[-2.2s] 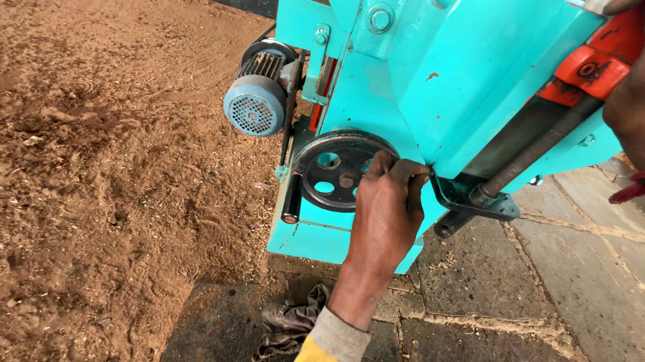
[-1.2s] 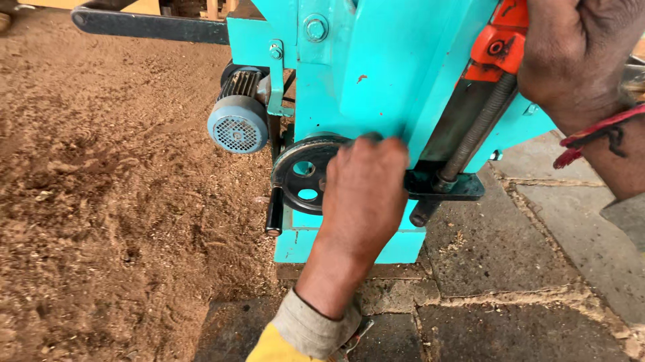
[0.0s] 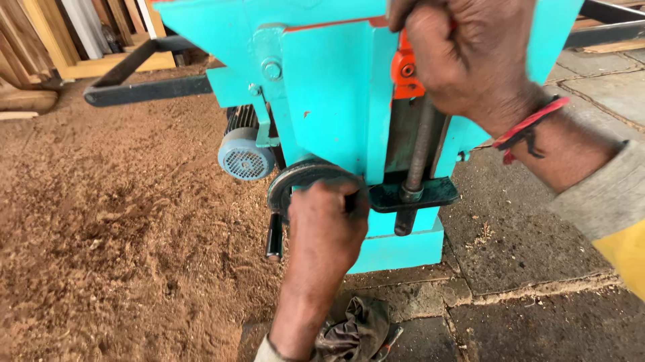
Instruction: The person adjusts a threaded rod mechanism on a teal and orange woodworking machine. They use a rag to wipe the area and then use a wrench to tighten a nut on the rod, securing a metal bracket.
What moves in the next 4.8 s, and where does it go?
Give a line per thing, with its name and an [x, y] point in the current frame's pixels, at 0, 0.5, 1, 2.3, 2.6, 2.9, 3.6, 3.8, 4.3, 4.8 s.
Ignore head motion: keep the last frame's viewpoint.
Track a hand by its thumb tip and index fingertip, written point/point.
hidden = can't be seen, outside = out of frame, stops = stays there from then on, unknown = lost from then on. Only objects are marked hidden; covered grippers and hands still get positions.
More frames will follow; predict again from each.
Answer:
thin metal pin: hidden hidden [334, 176] hidden [375, 11] [335, 3] [440, 185] [430, 188] [426, 184] [422, 181]
left hand: [364, 193]/[367, 197] [367, 191]/[363, 191] [326, 189]/[325, 181] [375, 12]/[367, 31] [366, 15]/[362, 27] [366, 21]/[366, 29] [423, 232]/[384, 217] [427, 205]/[419, 201] [415, 201]/[419, 206] [415, 202]/[419, 207]
right hand: [434, 3]/[392, 30] [430, 16]/[403, 32] outside/[410, 18] [428, 147]/[420, 135] [449, 172]/[449, 156] [446, 188]/[444, 173] [457, 192]/[453, 185] [441, 194]/[439, 182] [439, 188]/[439, 177] [434, 187]/[433, 178]

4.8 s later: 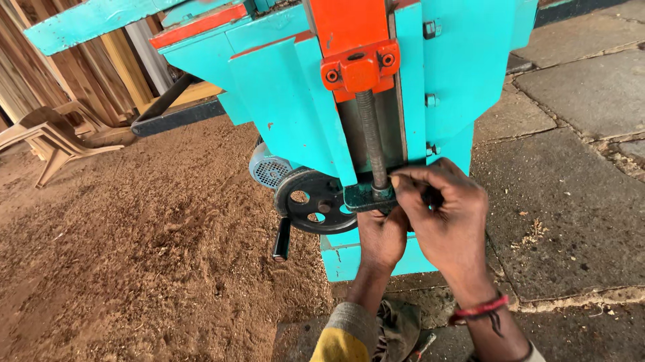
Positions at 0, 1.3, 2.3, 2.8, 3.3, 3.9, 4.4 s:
black metal crank bar of the threaded rod: hidden hidden hidden hidden [400, 214] [402, 223] [405, 233]
left hand: [406, 199]/[409, 204] [408, 199]/[412, 201] [406, 203]/[411, 203] [409, 200]/[409, 196] [361, 209]/[387, 201] [366, 214]/[399, 219] [364, 218]/[403, 229]

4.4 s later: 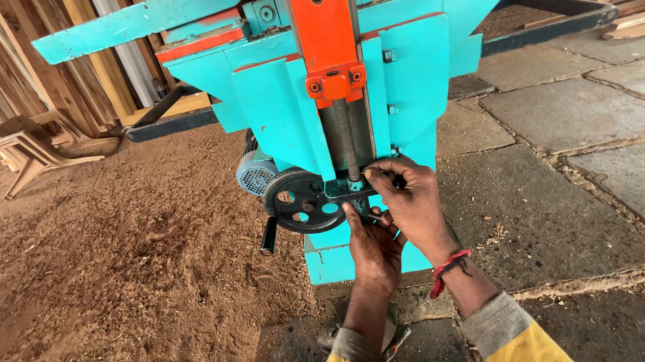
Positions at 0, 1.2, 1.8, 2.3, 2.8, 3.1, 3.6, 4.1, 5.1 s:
black metal crank bar of the threaded rod: [377, 219] [370, 235] [365, 229] [376, 234] [379, 251] [378, 247] [369, 235] [342, 217] [372, 231]
thin metal pin: [364, 172] hidden hidden hidden hidden [364, 90] [376, 93] [375, 94] hidden
left hand: [342, 207]/[375, 216] [386, 255]/[346, 207] [385, 252]/[349, 209] [388, 254]/[357, 212] [383, 245]/[371, 230] [387, 235]/[355, 216] [355, 234]/[351, 212] [323, 198]/[361, 198] [373, 232]/[381, 229]
right hand: [370, 174]/[368, 174] [362, 98]/[362, 95] [360, 99]/[365, 98] [368, 92]/[373, 87] [365, 93]/[368, 88] [363, 95]/[365, 96] [358, 95]/[364, 98] stops

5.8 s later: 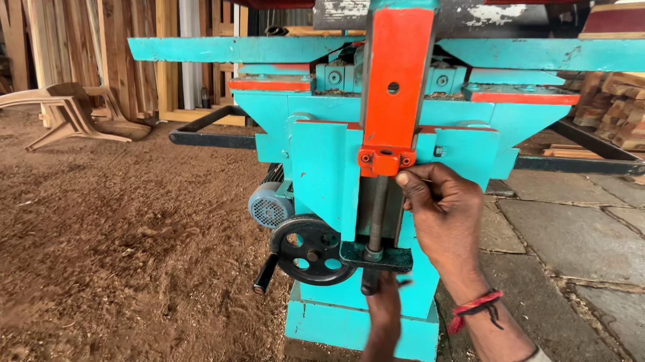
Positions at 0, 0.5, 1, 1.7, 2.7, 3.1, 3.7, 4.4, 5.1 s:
black metal crank bar of the threaded rod: [395, 285] [365, 276] [342, 278] [393, 279] [402, 295] [358, 277] [388, 303] [344, 264] [393, 283]
left hand: [391, 268]/[391, 261] [373, 247]/[376, 250] [295, 271]/[319, 271] [403, 276]/[416, 278] [439, 316]/[425, 293] [345, 245]/[355, 238] [406, 339]/[397, 325] [306, 256]/[313, 241] [425, 309]/[429, 294]
right hand: [401, 175]/[401, 180] [399, 174]/[399, 176] [399, 178]/[400, 183] [398, 177]/[400, 184] [397, 179]/[399, 185] [399, 180]/[400, 186] [400, 174]/[399, 182] [400, 172]/[401, 180] [418, 175]/[410, 183]

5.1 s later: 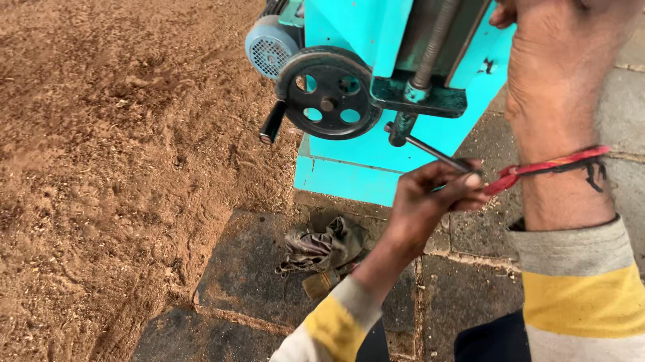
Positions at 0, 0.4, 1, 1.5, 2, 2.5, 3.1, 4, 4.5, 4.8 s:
black metal crank bar of the threaded rod: [433, 152] [438, 149] [431, 149] [430, 157] [436, 149] [439, 146] [431, 147] [422, 146] [391, 136] [372, 168]
left hand: [472, 179]/[474, 165] [476, 165]/[479, 152] [468, 151]/[466, 144] [470, 159]/[468, 151] [480, 153]/[473, 147] [482, 148]/[472, 143] [464, 153]/[450, 159] [455, 138]/[460, 130] [381, 141]/[381, 126] [352, 173]/[360, 167]
right hand: outside outside outside/[480, 10] [490, 1]/[484, 8] outside outside outside outside stops

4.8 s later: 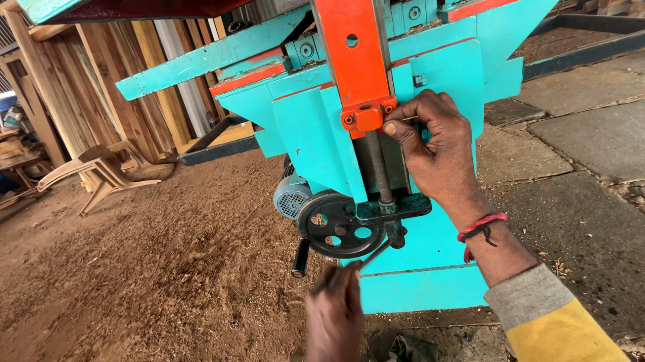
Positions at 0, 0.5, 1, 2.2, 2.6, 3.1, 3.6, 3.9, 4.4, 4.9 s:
black metal crank bar of the threaded rod: [367, 259] [399, 265] [417, 221] [371, 253] [416, 258] [407, 228] [389, 230] [375, 252] [428, 236] [380, 225]
left hand: [350, 269]/[357, 261] [402, 282]/[420, 277] [448, 211]/[451, 208] [351, 264]/[353, 275] [433, 276]/[445, 279] [431, 204]/[427, 199] [376, 220]/[375, 208] [360, 280]/[354, 279] [463, 239]/[473, 250] [365, 225]/[361, 223]

